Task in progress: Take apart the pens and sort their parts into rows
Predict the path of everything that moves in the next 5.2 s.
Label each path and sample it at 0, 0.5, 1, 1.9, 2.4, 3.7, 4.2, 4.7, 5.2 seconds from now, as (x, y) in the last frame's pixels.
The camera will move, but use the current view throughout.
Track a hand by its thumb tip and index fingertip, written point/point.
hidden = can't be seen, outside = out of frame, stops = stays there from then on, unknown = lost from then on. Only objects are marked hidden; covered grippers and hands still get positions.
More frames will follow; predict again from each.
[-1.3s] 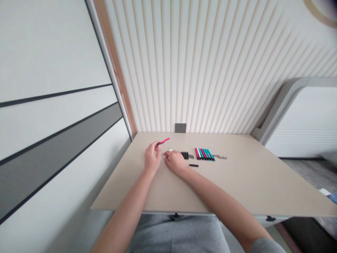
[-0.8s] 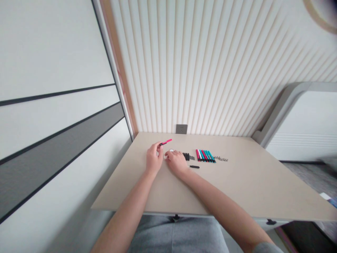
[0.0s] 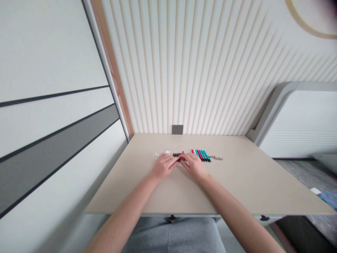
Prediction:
pink pen barrel with black end: (181, 155) (202, 150) (194, 154) stops
left hand: (178, 164)/(180, 159) (176, 163)/(178, 164) (175, 163)/(178, 165) (175, 164)/(177, 165) (176, 163)/(177, 165) (176, 163)/(177, 164) (176, 165)/(178, 165) stops
right hand: (181, 161)/(179, 158) (199, 149)/(198, 148) (196, 157)/(192, 155) (196, 158)/(192, 157) (196, 160)/(195, 158) (209, 152)/(205, 150) (217, 161)/(213, 159) (211, 161)/(208, 159) (196, 165)/(191, 162)

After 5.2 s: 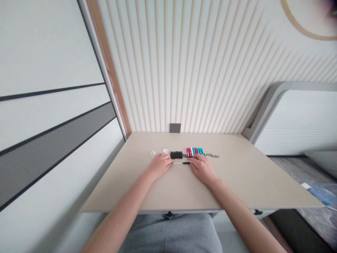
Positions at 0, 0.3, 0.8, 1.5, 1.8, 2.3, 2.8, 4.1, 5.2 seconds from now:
thin white pen refill: (177, 163) (177, 163) (178, 159) (177, 156) (182, 161) (171, 147) (166, 156) (168, 152) hidden
black pen grip: (186, 163) (186, 165) (191, 158) (186, 164) stops
left hand: (172, 164)/(173, 165) (174, 165)/(173, 166) (171, 159)/(170, 161) (170, 158)/(170, 160) (176, 164)/(176, 165) (166, 156)/(170, 151) (164, 157)/(165, 159) (169, 160)/(169, 161) (169, 161)/(173, 157)
right hand: (193, 163)/(188, 160) (189, 165)/(187, 165) (194, 160)/(192, 159) (189, 165)/(188, 163) (189, 159)/(186, 159) (189, 149)/(190, 156) (186, 155)/(189, 160) stops

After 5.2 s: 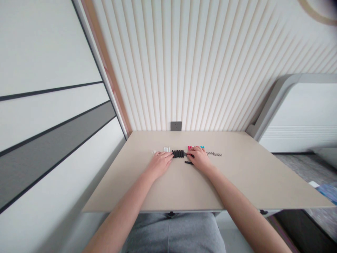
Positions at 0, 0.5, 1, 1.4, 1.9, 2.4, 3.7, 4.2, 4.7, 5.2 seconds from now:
black pen grip: (189, 163) (189, 163) (189, 163) (189, 163) (189, 163) (187, 163) (176, 153) (170, 151) hidden hidden
left hand: (171, 160)/(175, 156) (172, 161)/(177, 156) (172, 162)/(177, 158) (172, 162)/(176, 157) (172, 161)/(175, 157) (171, 161)/(174, 157) (169, 160)/(172, 157) (167, 157)/(169, 155) (168, 159)/(169, 155) (168, 159)/(168, 158)
right hand: (189, 155)/(187, 156) (187, 155)/(184, 153) (185, 156)/(183, 156) (185, 157)/(182, 156) (184, 156)/(181, 153) (187, 160)/(188, 161) (178, 155)/(175, 152) (171, 152)/(167, 150) (171, 156)/(167, 152) (172, 156)/(169, 148)

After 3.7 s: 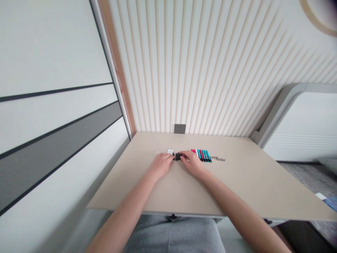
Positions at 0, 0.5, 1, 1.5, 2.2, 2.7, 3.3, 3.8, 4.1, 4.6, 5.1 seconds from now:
right hand: (182, 157)/(179, 154) (175, 153)/(171, 151) (174, 157)/(171, 154) (175, 157)/(173, 150) (175, 160)/(171, 154) (174, 160)/(172, 155) (180, 160)/(177, 155) (180, 160)/(178, 155) (178, 159)/(177, 155) (185, 159)/(184, 152) (185, 160)/(182, 154)

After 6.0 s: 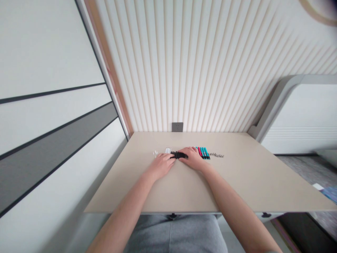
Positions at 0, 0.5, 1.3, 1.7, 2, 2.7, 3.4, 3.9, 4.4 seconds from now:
left hand: (173, 163)/(177, 161) (172, 163)/(178, 160) (173, 163)/(179, 161) (160, 149)/(163, 148) (155, 147)/(157, 146) (150, 147)/(151, 144) (150, 150)/(151, 149) (158, 153)/(159, 153) (155, 153)/(156, 153)
right hand: (180, 159)/(178, 153) (182, 160)/(180, 151) (182, 158)/(180, 151) (194, 150)/(188, 153) (210, 151)/(206, 155) (204, 154)/(200, 156) (192, 157)/(191, 156) stops

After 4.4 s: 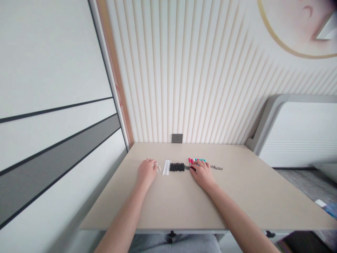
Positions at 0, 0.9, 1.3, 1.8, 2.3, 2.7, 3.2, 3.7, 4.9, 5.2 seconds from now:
pink pen barrel with black end: (190, 162) (186, 163) (187, 162) (189, 162) (188, 160) (180, 160) (173, 167) (174, 175) (157, 159) (159, 159)
left hand: (155, 164)/(156, 164) (157, 162)/(159, 163) (157, 163)/(159, 164) (156, 164)/(158, 163) (157, 163)/(159, 163) (169, 164)/(172, 163) (174, 168)/(176, 169) (175, 176)/(176, 178) (157, 160)/(159, 158) (160, 160)/(162, 158)
right hand: (192, 168)/(191, 168) (192, 166)/(192, 168) (192, 167)/(189, 166) (192, 165)/(191, 166) (193, 164)/(192, 163) (189, 164)/(186, 160) (181, 174)/(178, 171) (191, 167)/(188, 167) (160, 169)/(161, 169) (166, 163)/(166, 165)

